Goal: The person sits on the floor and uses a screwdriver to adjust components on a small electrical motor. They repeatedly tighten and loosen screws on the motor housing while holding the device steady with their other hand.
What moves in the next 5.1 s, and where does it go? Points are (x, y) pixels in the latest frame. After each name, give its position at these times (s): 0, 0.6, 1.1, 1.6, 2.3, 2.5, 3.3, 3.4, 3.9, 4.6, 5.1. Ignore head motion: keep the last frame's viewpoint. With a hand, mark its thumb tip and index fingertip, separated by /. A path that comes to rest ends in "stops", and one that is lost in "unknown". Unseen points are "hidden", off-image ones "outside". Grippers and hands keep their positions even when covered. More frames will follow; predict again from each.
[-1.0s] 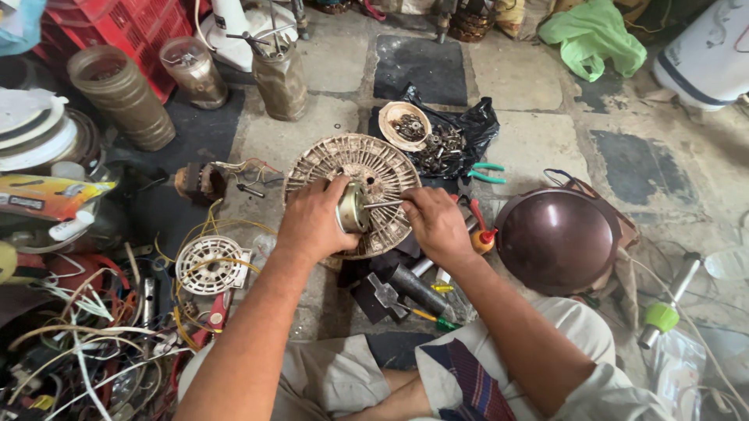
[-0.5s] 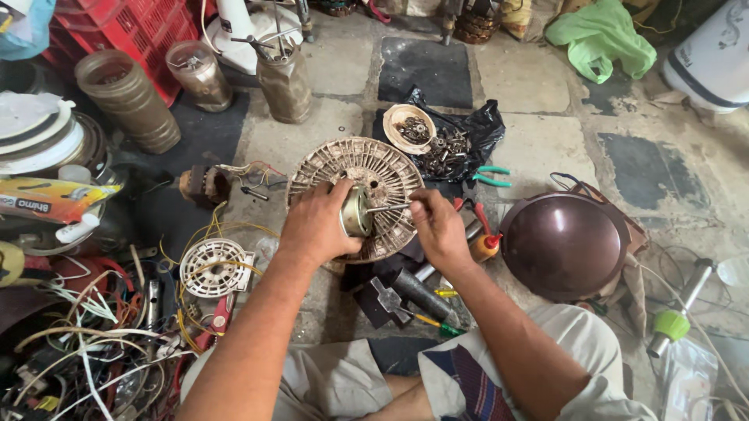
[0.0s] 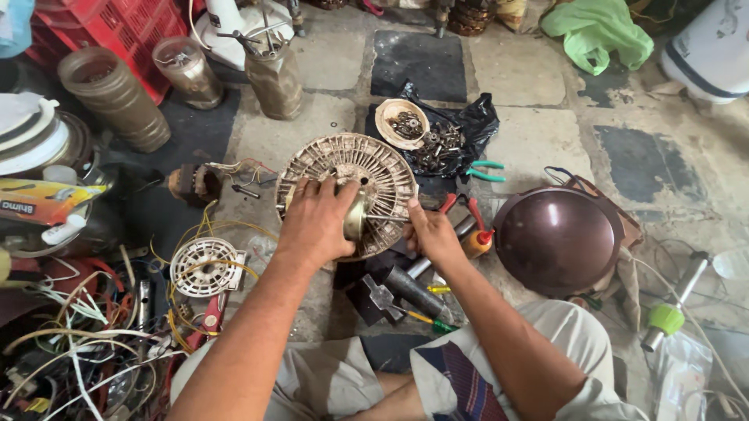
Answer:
short dark grey metal pipe: (414, 291) (414, 291) (414, 291) (414, 291) (445, 266) (501, 214) (434, 205) (464, 228) (389, 264) stops
left hand: (348, 247)/(354, 179) (341, 250)/(345, 182) (346, 250)/(353, 179) (349, 245)/(356, 179) (359, 238)/(344, 178) (358, 239)/(347, 182) (348, 236)/(336, 173) (353, 237)/(344, 174) (352, 242)/(357, 180) (353, 244)/(359, 182) (347, 242)/(364, 181)
right hand: (414, 203)/(409, 237) (405, 228)/(402, 214) (406, 203)/(411, 231) (410, 208)/(416, 223) (435, 252)/(446, 253) (454, 211)/(449, 216) (426, 217)/(448, 201) (435, 229)/(451, 224) (411, 214)/(410, 213) (414, 204)/(408, 227) (414, 209)/(408, 235)

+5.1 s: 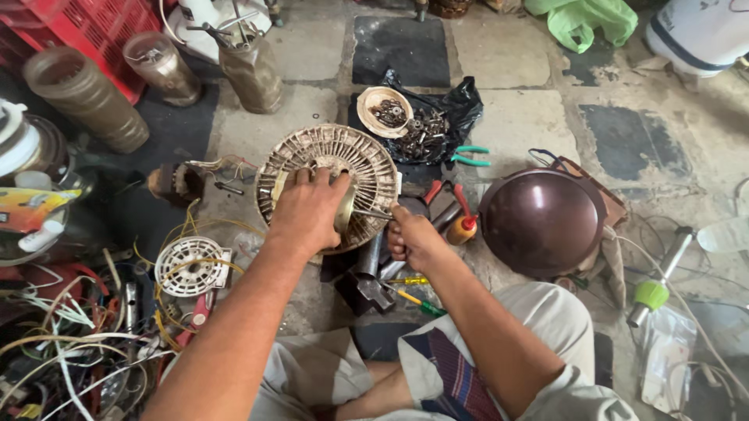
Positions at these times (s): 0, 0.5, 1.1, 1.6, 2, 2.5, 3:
right hand: (399, 204)/(395, 230) (400, 207)/(401, 220) (395, 201)/(394, 222) (395, 212)/(396, 211) (394, 203)/(389, 224) (395, 209)/(395, 210) (406, 204)/(396, 222)

